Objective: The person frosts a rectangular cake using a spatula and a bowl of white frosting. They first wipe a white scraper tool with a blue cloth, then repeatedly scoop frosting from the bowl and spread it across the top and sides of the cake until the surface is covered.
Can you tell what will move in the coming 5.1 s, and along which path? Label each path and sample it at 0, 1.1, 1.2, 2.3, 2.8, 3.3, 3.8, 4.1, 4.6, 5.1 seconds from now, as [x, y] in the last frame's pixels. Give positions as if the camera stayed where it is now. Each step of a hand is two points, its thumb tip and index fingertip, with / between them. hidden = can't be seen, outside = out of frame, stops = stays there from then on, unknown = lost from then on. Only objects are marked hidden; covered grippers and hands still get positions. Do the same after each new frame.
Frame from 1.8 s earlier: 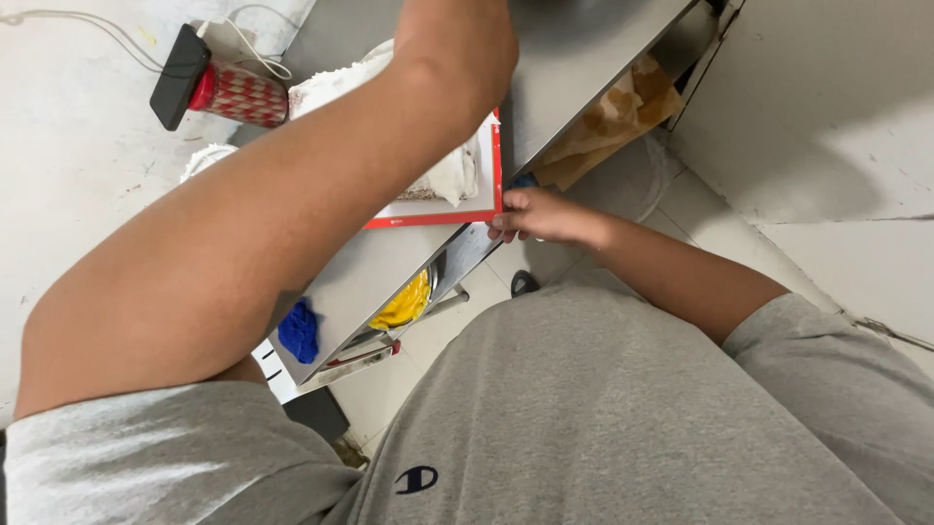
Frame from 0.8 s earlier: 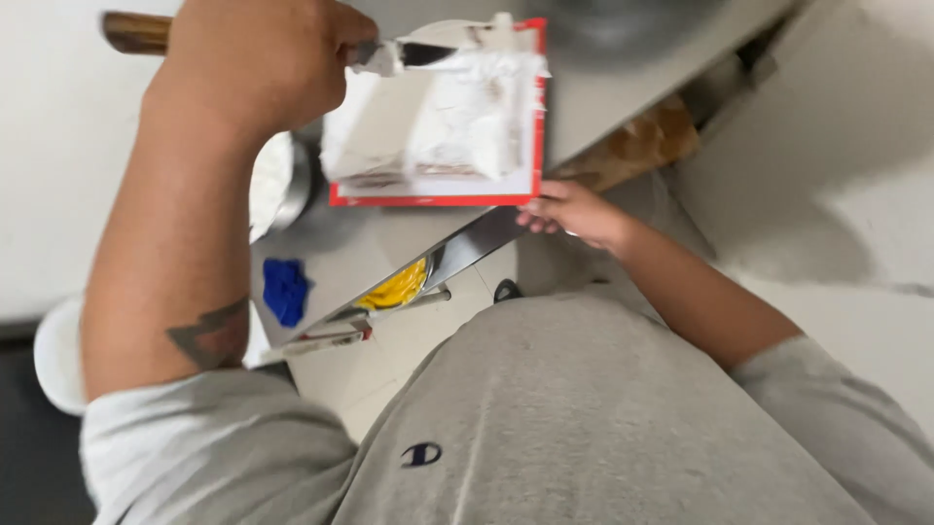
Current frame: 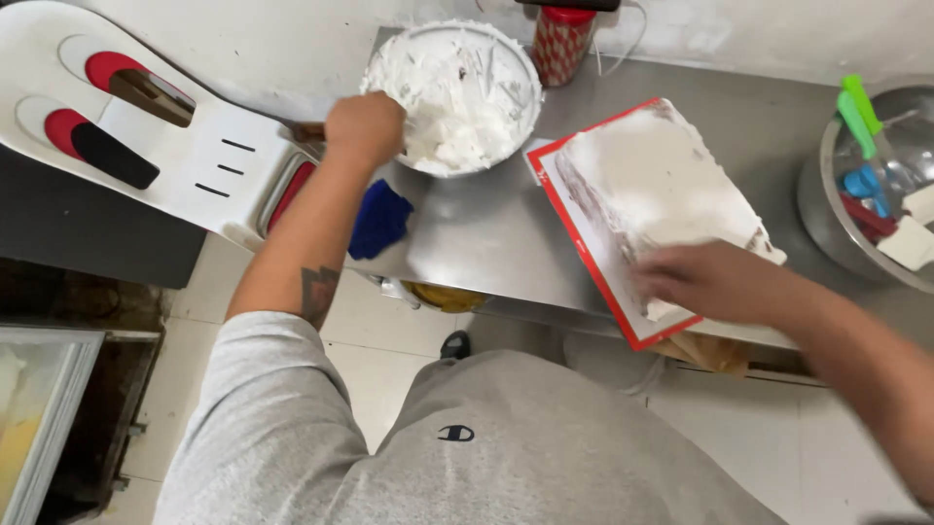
wooden-handled icing spatula: [309, 133] [405, 96] [399, 90] [386, 121] [415, 135] [389, 98] [468, 91] [619, 152] [770, 183] [810, 197]
rectangular frosted cake on red-edged board: [660, 211] [657, 196] [657, 196] [657, 196] [657, 196] [657, 196] [673, 218] [671, 229] [677, 236] [696, 242]
left hand: [385, 128]/[388, 125] [370, 103]/[389, 91] [359, 94]/[379, 82] [367, 125]/[385, 120] [397, 140]/[407, 128] [366, 108]/[370, 93] [438, 102]/[445, 93] [583, 148]/[591, 138] [743, 176]/[762, 167] [766, 197]/[806, 193]
right hand: [642, 289]/[643, 287] [509, 220]/[509, 205] [557, 265]/[554, 254] [473, 161]/[470, 159] [476, 159]/[477, 161] [541, 254]/[546, 243] [605, 304]/[601, 302] [655, 310]/[649, 304] [683, 307]/[680, 309] [688, 315]/[711, 300]

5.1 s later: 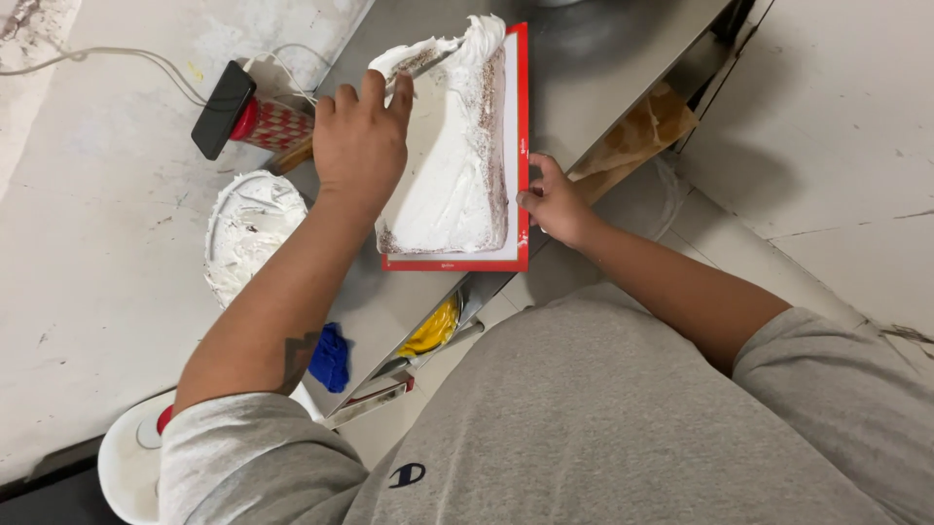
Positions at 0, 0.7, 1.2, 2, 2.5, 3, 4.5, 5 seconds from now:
wooden-handled icing spatula: [406, 77] [386, 93] [455, 153] [403, 170] [448, 88] [477, 60] [465, 44] hidden
rectangular frosted cake on red-edged board: [450, 153] [447, 156] [446, 146] [452, 151] [458, 156] [456, 154] [465, 217] [458, 147]
left hand: [384, 117]/[400, 79] [343, 131]/[368, 93] [421, 213]/[442, 167] [365, 213]/[399, 180] [420, 122]/[439, 99] [456, 75]/[437, 90] [507, 132]/[508, 110] unknown
right hand: [519, 193]/[528, 158] [512, 214]/[519, 185] [519, 196]/[522, 176] [530, 183]/[526, 151] [528, 181]/[531, 139] [534, 174]/[530, 134] [535, 164]/[529, 126] [532, 161]/[532, 123]

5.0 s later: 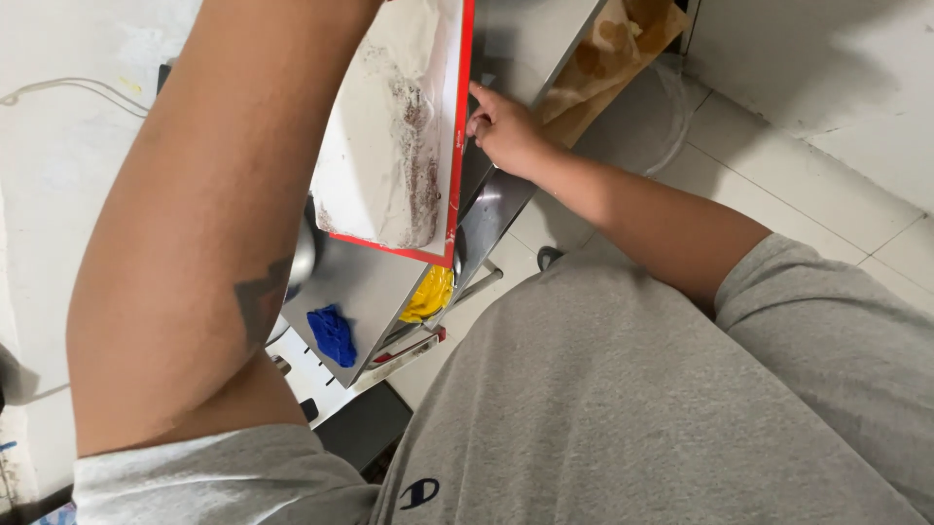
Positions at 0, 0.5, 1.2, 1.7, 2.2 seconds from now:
wooden-handled icing spatula: hidden hidden [215, 111] [251, 63] [280, 24]
rectangular frosted cake on red-edged board: [391, 124] [406, 161] [409, 127] [392, 136] [407, 168]

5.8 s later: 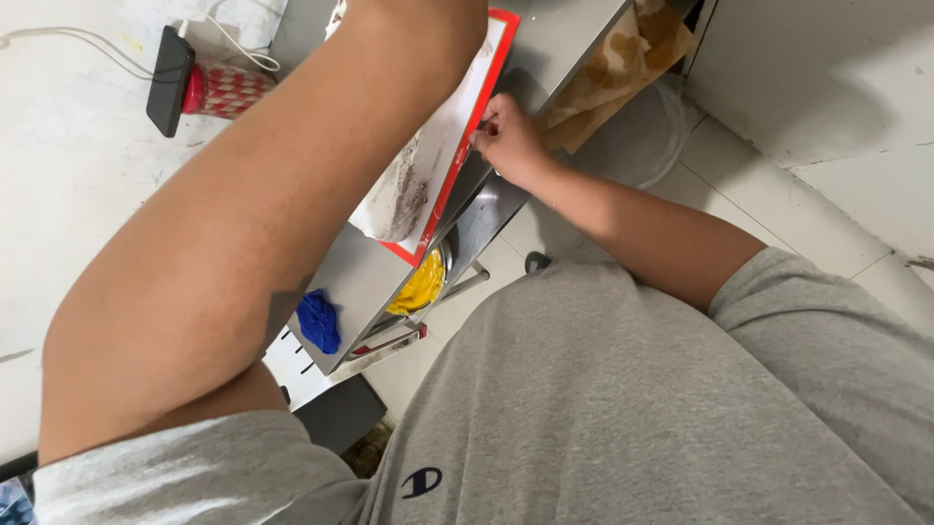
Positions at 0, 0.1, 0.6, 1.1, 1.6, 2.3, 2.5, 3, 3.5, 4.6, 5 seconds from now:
wooden-handled icing spatula: hidden hidden [296, 123] [313, 42] [338, 131] [293, 76] [330, 101] [310, 86] [291, 33] hidden hidden
rectangular frosted cake on red-edged board: [417, 157] [423, 163] [416, 75] [395, 119] [399, 107] [396, 114] [399, 117] [399, 118] [400, 116] [399, 112] [409, 114]
left hand: [421, 56]/[427, 44] [416, 71]/[424, 57] [388, 169]/[376, 151] [266, 70]/[288, 48] [279, 149]/[337, 123] [275, 114]/[290, 73] [292, 144]/[318, 107] [279, 116]/[320, 84] [260, 71]/[302, 41] unknown
right hand: [473, 135]/[483, 119] [474, 132]/[483, 116] [481, 119]/[485, 101] [482, 116]/[484, 96] [497, 100]/[491, 69] [490, 165]/[486, 160] [481, 171]/[479, 167] [474, 161]/[480, 159] [480, 149]/[484, 148] [509, 144]/[496, 126] [499, 196]/[486, 144]

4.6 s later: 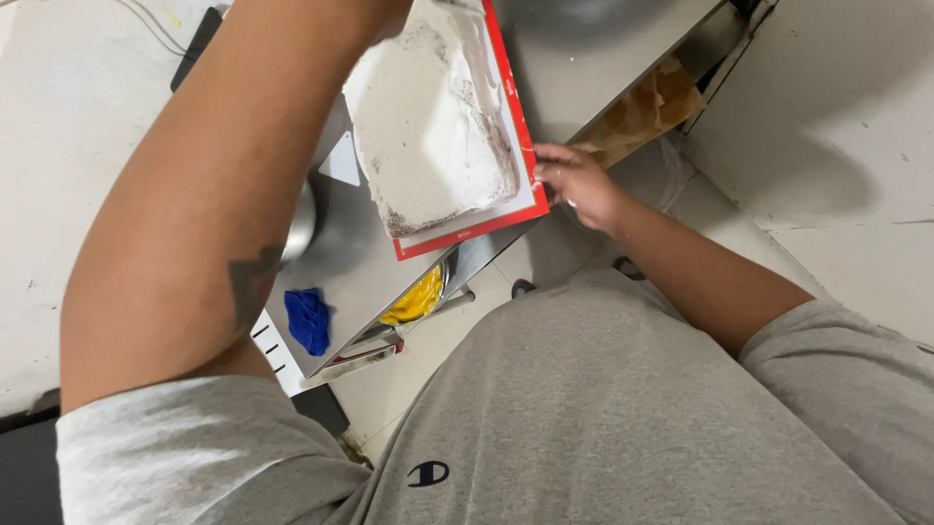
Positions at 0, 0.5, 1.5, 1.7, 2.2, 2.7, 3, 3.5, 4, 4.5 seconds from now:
wooden-handled icing spatula: hidden hidden [200, 193] [173, 303] [160, 262] [159, 266] [159, 309] [234, 268] [199, 268] [223, 208]
right hand: [537, 169]/[525, 150] [523, 216]/[514, 165] [545, 235]/[533, 201] [590, 202]/[574, 152] [276, 261]/[297, 251] [283, 236]/[292, 231] [284, 238]/[291, 231] [282, 240]/[291, 234] [278, 254]/[298, 224] [499, 221]/[521, 202]

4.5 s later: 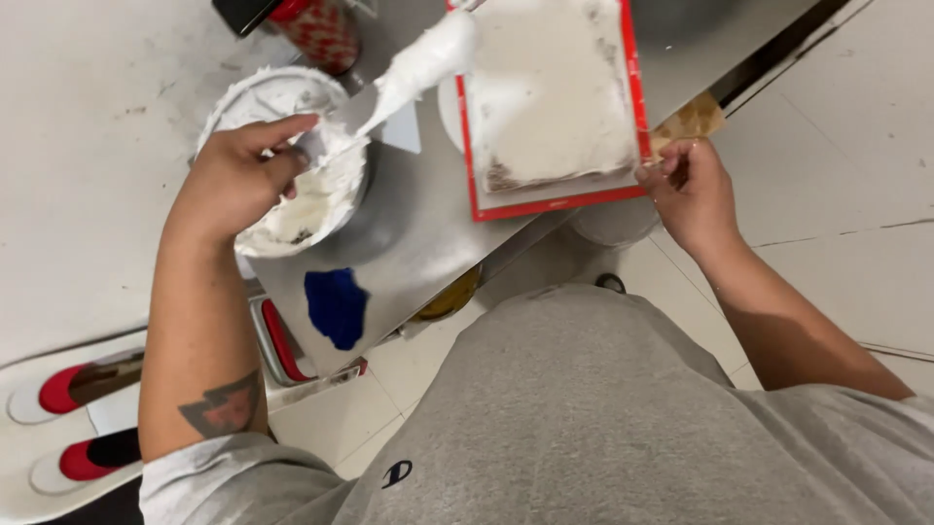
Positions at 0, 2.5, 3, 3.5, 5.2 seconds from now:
wooden-handled icing spatula: [344, 120] outside hidden hidden hidden
left hand: [298, 160]/[313, 126] outside unknown
right hand: [633, 174]/[657, 155] [681, 129]/[681, 117] [685, 128]/[682, 122] stops

